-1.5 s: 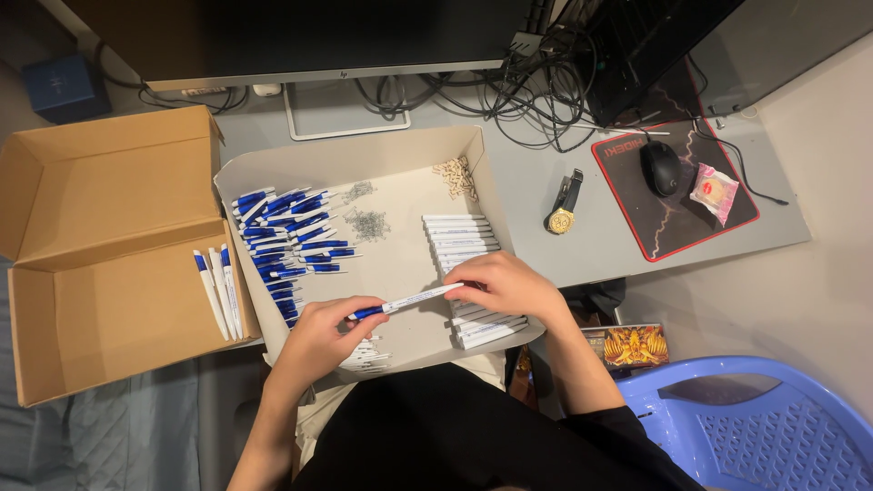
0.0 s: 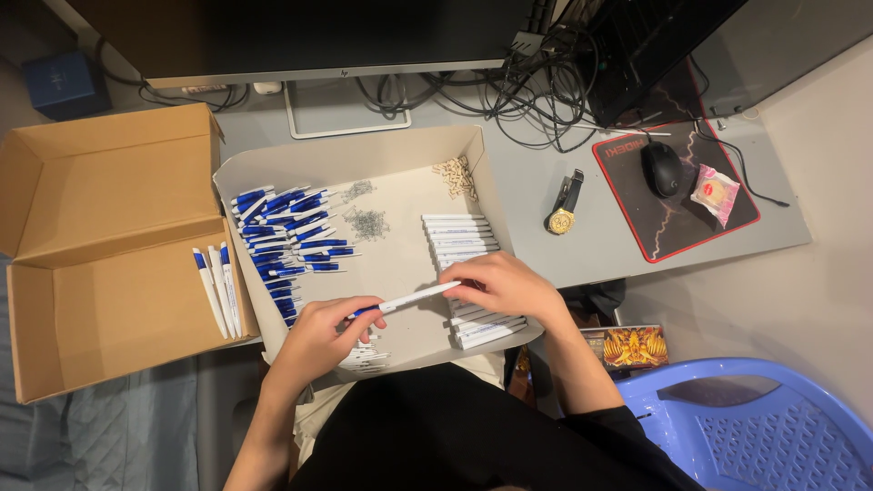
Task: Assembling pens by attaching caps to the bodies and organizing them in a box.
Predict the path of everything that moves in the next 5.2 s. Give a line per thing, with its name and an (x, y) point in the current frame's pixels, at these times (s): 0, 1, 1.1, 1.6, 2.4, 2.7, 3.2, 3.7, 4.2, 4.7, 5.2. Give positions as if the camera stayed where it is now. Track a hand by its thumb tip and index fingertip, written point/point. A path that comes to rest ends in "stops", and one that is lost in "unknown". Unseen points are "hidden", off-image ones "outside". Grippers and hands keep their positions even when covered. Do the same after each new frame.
right hand: (445, 291)/(441, 290) (444, 292)/(456, 305) (443, 292)/(459, 306) (444, 298)/(442, 292) (445, 296)/(456, 307) (448, 294)/(445, 300) (443, 292)/(454, 296) (445, 293)/(451, 298) (449, 299)/(448, 300) (447, 297)/(454, 310) (446, 300)/(454, 309)

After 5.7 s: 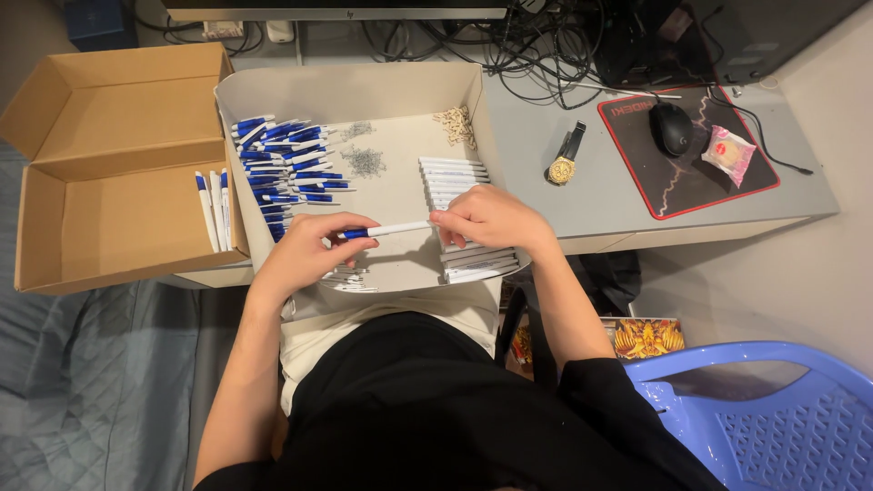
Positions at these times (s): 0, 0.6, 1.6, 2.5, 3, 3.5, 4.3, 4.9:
white pen with blue grip: (391, 229) (389, 225) (395, 238) (393, 235) (392, 238) (390, 236) (391, 235) (189, 158)
left hand: (371, 245)/(379, 229) (364, 237)/(381, 231) (368, 250)/(385, 245) (367, 248)/(382, 242) (370, 254)/(382, 238) (368, 251)/(380, 239) (369, 249)/(380, 236) (171, 166)/(151, 159)
right hand: (430, 217)/(448, 248) (435, 219)/(427, 224) (441, 236)/(441, 242) (436, 230)/(433, 236) (437, 228)/(436, 241) (434, 224)/(442, 244) stops

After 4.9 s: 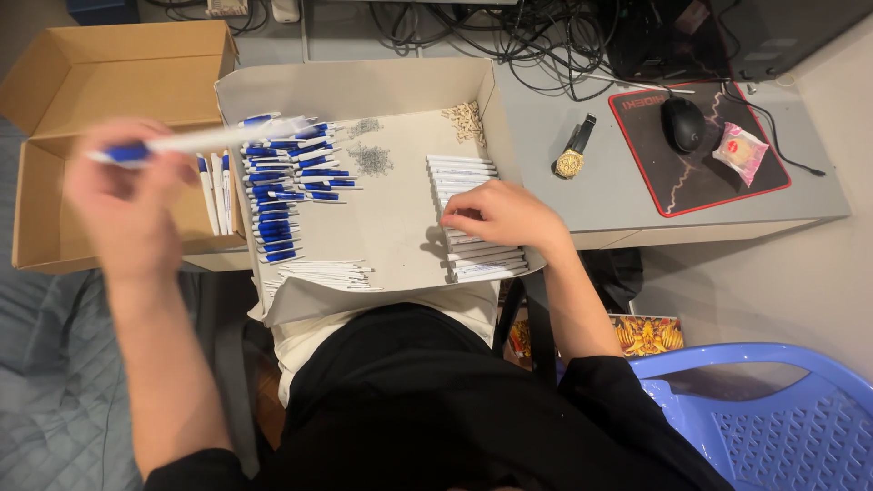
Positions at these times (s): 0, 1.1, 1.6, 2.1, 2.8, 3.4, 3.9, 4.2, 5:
white pen with blue grip: (198, 140) (149, 164) (172, 188) (197, 196) (210, 197) (219, 188) stops
left hand: (178, 148)/(158, 140) (136, 138)/(130, 108) (175, 162)/(153, 130) (197, 171)/(191, 161) (219, 172)/(199, 158) (213, 164)/(185, 148) (289, 169)/(285, 168) (341, 240)/(339, 230) (336, 269)/(336, 265)

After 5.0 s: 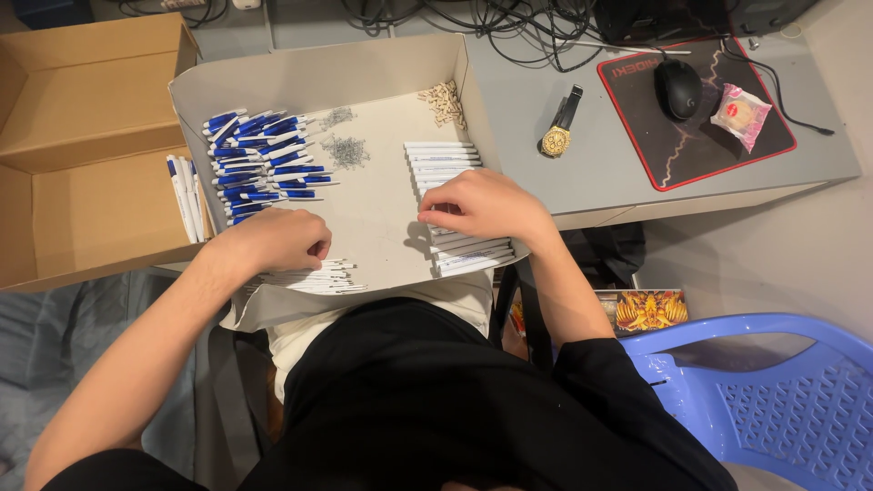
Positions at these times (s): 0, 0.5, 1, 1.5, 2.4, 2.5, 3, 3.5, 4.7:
thin white ink refill: hidden (314, 258) (377, 197) (412, 203) (418, 205) (418, 205) (416, 204) (416, 203) (414, 196)
left hand: (314, 268)/(315, 263) (317, 258)/(312, 258) (377, 203)/(371, 200) (405, 204)/(407, 199) (354, 153)/(355, 150) (331, 134)/(326, 136) (308, 141)/(305, 134) (307, 139)/(307, 139) (347, 142)/(349, 135)

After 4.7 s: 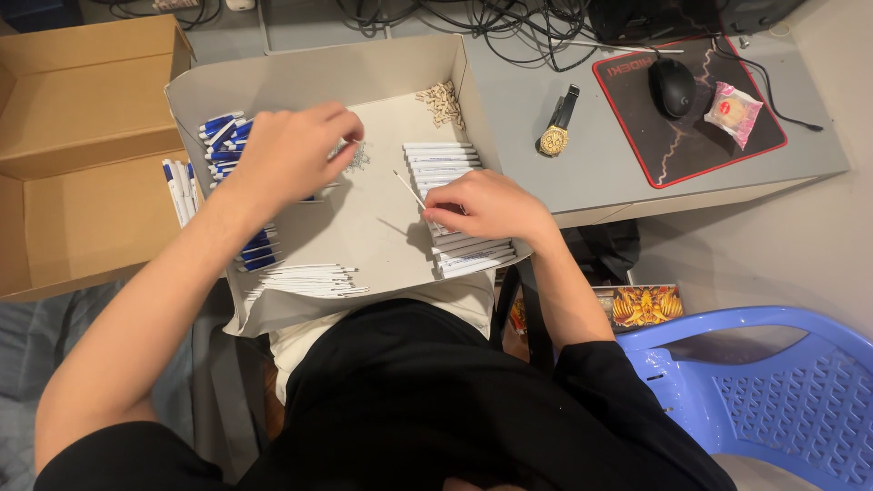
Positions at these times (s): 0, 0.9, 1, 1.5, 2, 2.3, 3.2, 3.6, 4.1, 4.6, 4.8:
thin white ink refill: (416, 198) (417, 199) (416, 200) (416, 200) (420, 205) (421, 206) (335, 237) (343, 233) (348, 237) (341, 225) (340, 224)
small metal spring: (356, 142) (385, 169) (386, 168) (392, 176) hidden hidden (360, 217) (365, 214) (371, 223) (366, 208) (364, 207)
left hand: (347, 145)/(350, 138) (369, 165)/(367, 163) (371, 165)/(369, 166) (378, 173)/(376, 173) (414, 205)/(420, 204) (414, 207)/(422, 209) (351, 231)/(357, 229) (355, 229)/(361, 226) (357, 235)/(364, 233) (354, 221)/(362, 219) (352, 218)/(360, 217)
right hand: (432, 213)/(439, 226) (429, 211)/(441, 226) (429, 212)/(441, 226) (429, 212)/(438, 227) (429, 211)/(427, 223) (428, 213)/(431, 225) (436, 227)/(439, 226) (432, 238)/(437, 232) (436, 250)/(444, 237) (434, 242)/(442, 231) (435, 233)/(442, 226)

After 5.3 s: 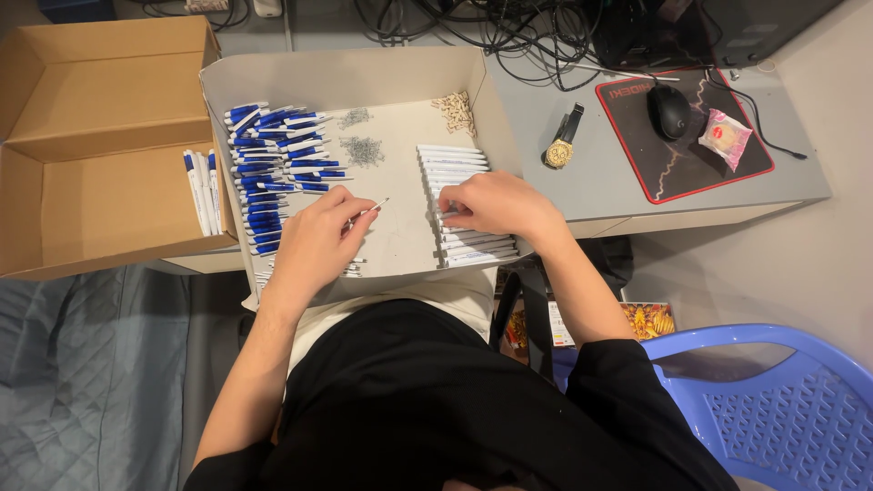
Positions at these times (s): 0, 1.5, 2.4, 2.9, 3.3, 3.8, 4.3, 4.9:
thin white ink refill: (357, 217) (356, 216) (390, 188) (402, 196) (415, 203) hidden hidden hidden
small metal spring: (382, 203) (382, 203) (416, 186) (422, 195) hidden hidden hidden hidden
white pen barrel: hidden (467, 197) (458, 192) (457, 199) (456, 205) (433, 203) (410, 182) (381, 187)
left hand: (371, 213)/(376, 212) (368, 209)/(376, 209) (397, 188)/(401, 190) (407, 198)/(411, 197) (418, 211)/(421, 202) (404, 207)/(405, 198) (372, 172)/(369, 163) (371, 179)/(365, 177)
right hand: (448, 224)/(449, 213) (449, 204)/(451, 197) (442, 193)/(431, 185) (440, 199)/(430, 193) (439, 204)/(430, 201) (436, 207)/(431, 208) (437, 207)/(440, 204) (472, 130)/(465, 142)

